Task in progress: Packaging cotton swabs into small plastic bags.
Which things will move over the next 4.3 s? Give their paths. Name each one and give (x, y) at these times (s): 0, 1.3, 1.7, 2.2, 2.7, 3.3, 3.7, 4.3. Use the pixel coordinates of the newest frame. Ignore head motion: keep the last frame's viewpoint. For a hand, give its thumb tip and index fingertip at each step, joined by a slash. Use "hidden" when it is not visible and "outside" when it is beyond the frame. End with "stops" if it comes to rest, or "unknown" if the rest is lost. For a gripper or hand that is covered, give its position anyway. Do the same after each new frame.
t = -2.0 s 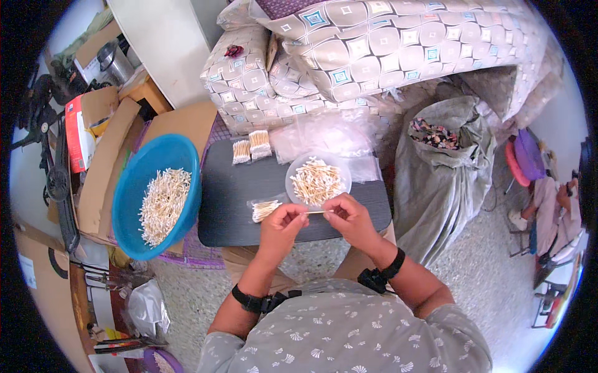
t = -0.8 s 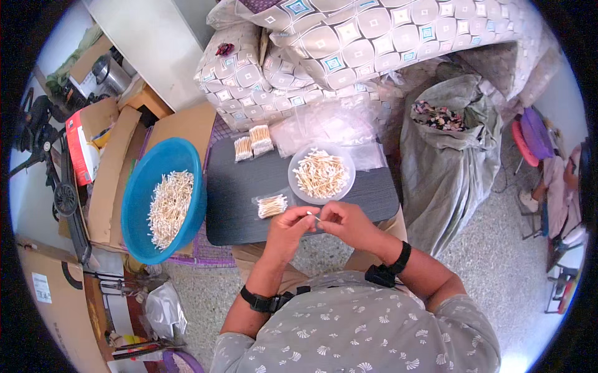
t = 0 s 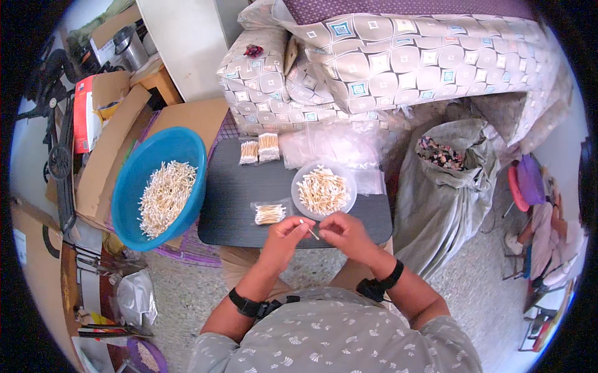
small bunch of cotton swabs: (310, 231) (287, 214) (291, 221) (291, 225) (303, 232) (299, 228) (292, 225) (301, 224)
wooden cotton swab: hidden (330, 204) (316, 220) (318, 222) (325, 224) (315, 229) (312, 229) (310, 234)
left hand: (306, 226)/(313, 224) (303, 216)/(306, 207) (307, 221)/(309, 216) (309, 225)/(310, 219) (319, 233)/(320, 231) (314, 229)/(318, 226) (308, 227)/(311, 224) (309, 225)/(319, 225)
right hand: (324, 232)/(326, 226) (336, 207)/(335, 207) (328, 226)/(325, 225) (327, 226)/(327, 224) (324, 225)/(324, 221) (316, 238)/(321, 236) (318, 241)/(319, 239) (312, 242)/(314, 242)

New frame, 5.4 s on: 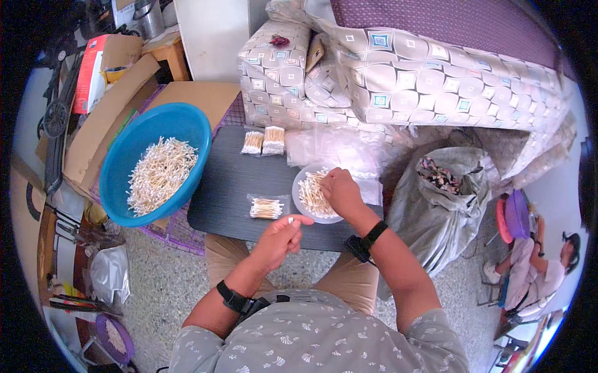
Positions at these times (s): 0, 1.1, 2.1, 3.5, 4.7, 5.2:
wooden cotton swab: hidden hidden hidden hidden (307, 216) (305, 228)
left hand: (297, 221)/(310, 223) (301, 224)/(305, 220) (308, 232)/(308, 231) (294, 220)/(304, 229) (301, 217)/(305, 210) (301, 226)/(304, 223)
right hand: (325, 190)/(326, 186) (307, 230)/(310, 229) (315, 233)/(316, 230) (304, 239)/(308, 237) (315, 222)/(316, 221) (313, 237)/(313, 236)

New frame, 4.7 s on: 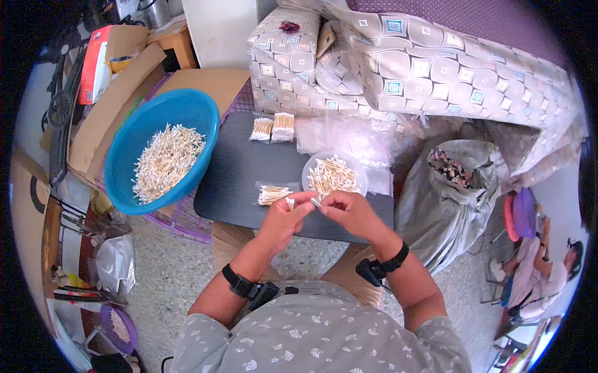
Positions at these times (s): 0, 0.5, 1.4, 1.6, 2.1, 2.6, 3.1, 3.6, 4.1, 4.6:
small bunch of cotton swabs: (291, 203) (288, 213) (291, 215) (292, 215) (290, 215) (298, 214) (286, 209) (287, 210) (284, 208) (291, 209)
wooden cotton swab: (317, 204) (314, 217) (321, 219) (314, 221) (311, 221) (308, 226) (301, 223) hidden hidden hidden
wooden cotton swab: hidden hidden hidden hidden hidden hidden hidden hidden (342, 174) (326, 212)
left hand: (310, 205)/(315, 198) (310, 215)/(313, 212) (313, 219)/(314, 217) (312, 216)/(316, 215) (310, 217)/(312, 214) (311, 217)/(315, 221) (298, 205)/(309, 214) (298, 209)/(310, 209) (298, 208)/(307, 207) (313, 211)/(316, 206)
right hand: (325, 211)/(326, 210) (322, 226)/(322, 225) (322, 224)/(323, 223) (317, 231)/(319, 229) (316, 232)/(319, 231) (309, 233)/(316, 229) (332, 209)/(332, 202) (315, 185)/(318, 177) (340, 177)/(343, 176) (339, 214)/(338, 213)

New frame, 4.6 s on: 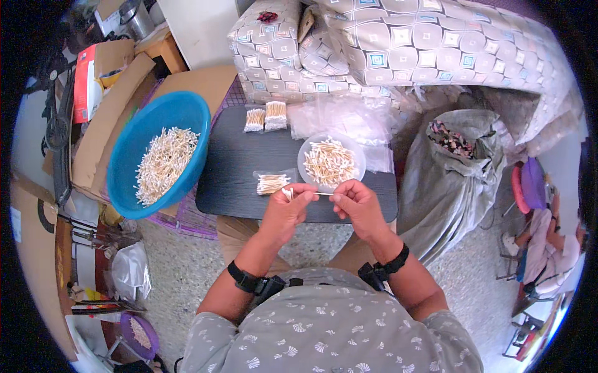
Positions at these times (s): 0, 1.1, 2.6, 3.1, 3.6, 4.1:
small bunch of cotton swabs: (288, 194) (291, 203) (289, 198) (274, 193) (278, 194) (286, 194)
wooden cotton swab: (323, 194) (324, 207) (304, 212) hidden hidden hidden
wooden cotton swab: hidden hidden hidden hidden (321, 145) (324, 185)
left hand: (310, 194)/(313, 189) (314, 205)/(315, 205) (302, 196)/(313, 202) (283, 188)/(297, 192) (290, 189)/(302, 190) (306, 193)/(308, 190)
right hand: (337, 194)/(337, 194) (324, 209)/(324, 207) (312, 217)/(315, 215) (317, 168)/(315, 163) (327, 150)/(328, 147) (334, 181)/(333, 180)

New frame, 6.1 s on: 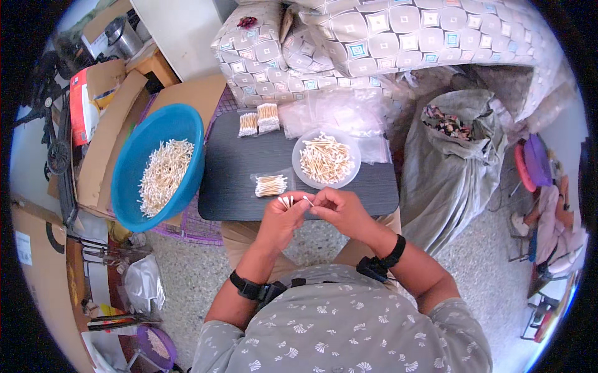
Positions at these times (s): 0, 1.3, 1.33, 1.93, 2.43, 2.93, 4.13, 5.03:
small bunch of cotton swabs: (286, 201) (283, 200) (281, 200) (278, 199) (279, 198) (279, 203) (282, 204) (268, 205)
wooden cotton swab: (309, 201) (299, 216) (299, 216) hidden hidden hidden hidden hidden
wooden cotton swab: hidden hidden hidden (324, 166) (314, 202) (307, 201) (311, 204) (298, 210)
left hand: (306, 200)/(311, 198) (296, 197)/(308, 205) (294, 196)/(307, 204) (290, 193)/(302, 193) (302, 196)/(306, 189) (303, 200)/(304, 196) (306, 202)/(309, 198) (289, 198)/(295, 201)
right hand: (314, 210)/(319, 208) (319, 206)/(323, 203) (322, 200)/(325, 196) (331, 169)/(330, 165) (312, 200)/(313, 201) (314, 211)/(316, 212) (315, 211)/(320, 209) (405, 283)/(368, 295)

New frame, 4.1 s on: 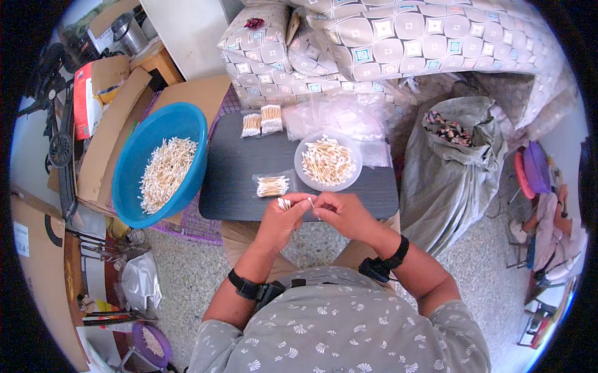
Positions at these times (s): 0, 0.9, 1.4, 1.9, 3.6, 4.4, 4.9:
small bunch of cotton swabs: (284, 204) (270, 205) (272, 213) (274, 211) (274, 203) (240, 190) hidden
wooden cotton swab: (312, 205) (300, 211) (301, 221) (301, 216) (298, 211) hidden hidden
left hand: (308, 203)/(310, 200) (291, 199)/(297, 202) (290, 207)/(295, 210) (293, 206)/(300, 208) (285, 196)/(294, 203) (251, 181)/(264, 187) unknown
right hand: (316, 212)/(321, 211) (406, 280)/(371, 291) (451, 312)/(431, 310) (448, 332)/(432, 327) unknown

